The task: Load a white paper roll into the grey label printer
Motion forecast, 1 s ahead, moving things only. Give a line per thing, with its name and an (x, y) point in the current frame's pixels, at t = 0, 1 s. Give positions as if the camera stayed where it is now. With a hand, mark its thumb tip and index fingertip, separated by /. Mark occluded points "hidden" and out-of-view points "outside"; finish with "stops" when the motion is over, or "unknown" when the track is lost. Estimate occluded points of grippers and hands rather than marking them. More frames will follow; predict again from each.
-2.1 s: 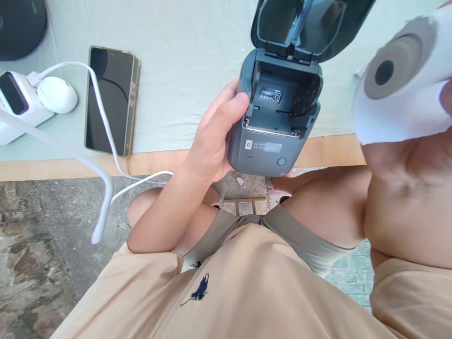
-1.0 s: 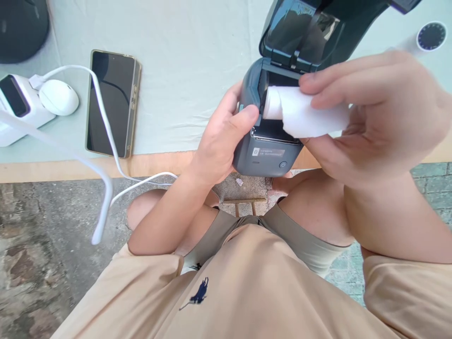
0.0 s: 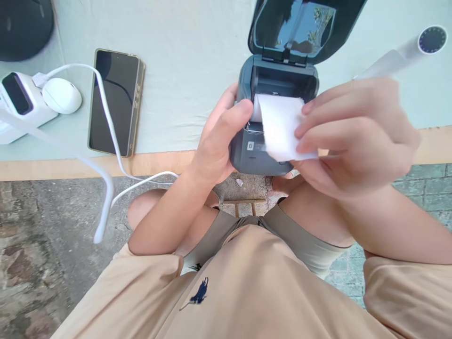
grey label printer: (273, 115) (278, 102)
left hand: (250, 93)/(261, 87) (274, 137)/(260, 73)
right hand: (293, 146)/(299, 148) (331, 109)/(325, 67)

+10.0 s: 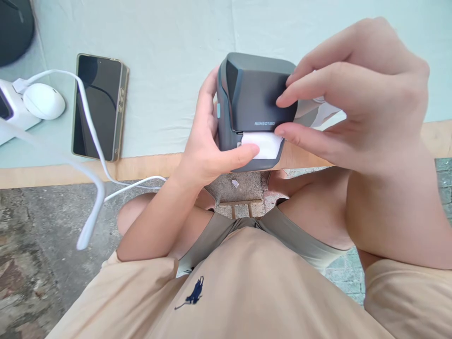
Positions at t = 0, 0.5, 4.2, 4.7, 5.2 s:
grey label printer: (256, 111) (256, 119) (253, 119) (253, 121) (255, 116)
thicker white paper roll: (314, 111) (314, 111) (282, 104) (271, 112) (266, 110)
thin white paper roll with dark core: (261, 144) (257, 158) (391, 44) stops
left hand: (255, 155)/(232, 74) (250, 126)/(238, 83) (243, 107)/(250, 74) stops
right hand: (286, 134)/(283, 109) (272, 132)/(274, 107) (282, 123)/(277, 97) (272, 131)/(280, 113) (284, 123)/(280, 116)

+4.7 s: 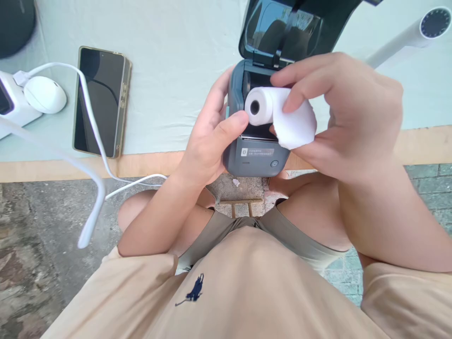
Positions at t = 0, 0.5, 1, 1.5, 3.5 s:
grey label printer: (260, 120) (262, 114) (263, 114) (268, 108) (268, 112)
thicker white paper roll: (279, 111) (274, 109) (266, 119) (267, 130) (267, 159)
left hand: (248, 106)/(257, 71) (249, 103)/(258, 68) (263, 139)/(243, 53) (256, 159)/(236, 54) (250, 139)/(255, 66)
right hand: (279, 130)/(289, 112) (291, 123)/(288, 115) (316, 130)/(316, 142) (315, 87)/(308, 43) unknown

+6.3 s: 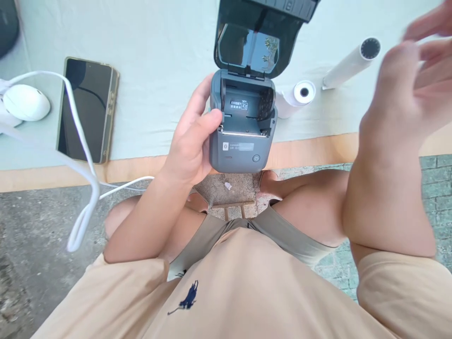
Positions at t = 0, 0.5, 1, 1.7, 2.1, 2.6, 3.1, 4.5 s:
thin white paper roll with dark core: (351, 64) (302, 84) (247, 106) (247, 127) (246, 146) (245, 154) stops
left hand: (221, 106)/(230, 75) (224, 107)/(228, 74) (223, 109)/(226, 75) (240, 152)/(225, 80) (243, 153)/(224, 81) (235, 134)/(234, 102) (209, 98)/(234, 101) (205, 103)/(241, 100)

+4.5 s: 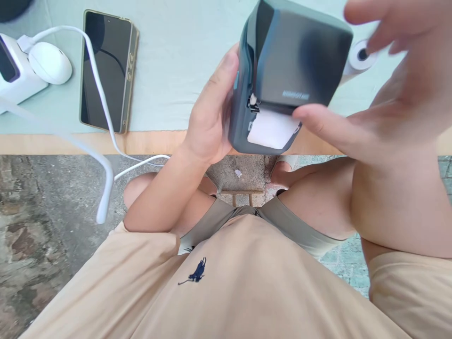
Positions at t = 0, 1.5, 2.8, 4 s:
grey label printer: (282, 80) (276, 79) (278, 81) (272, 83)
thin white paper roll with dark core: (272, 128) outside (411, 14) hidden
left hand: (237, 57)/(284, 55) (249, 43)/(286, 26) (252, 47)/(281, 29) (260, 60)/(275, 39)
right hand: (292, 122)/(315, 37) outside unknown

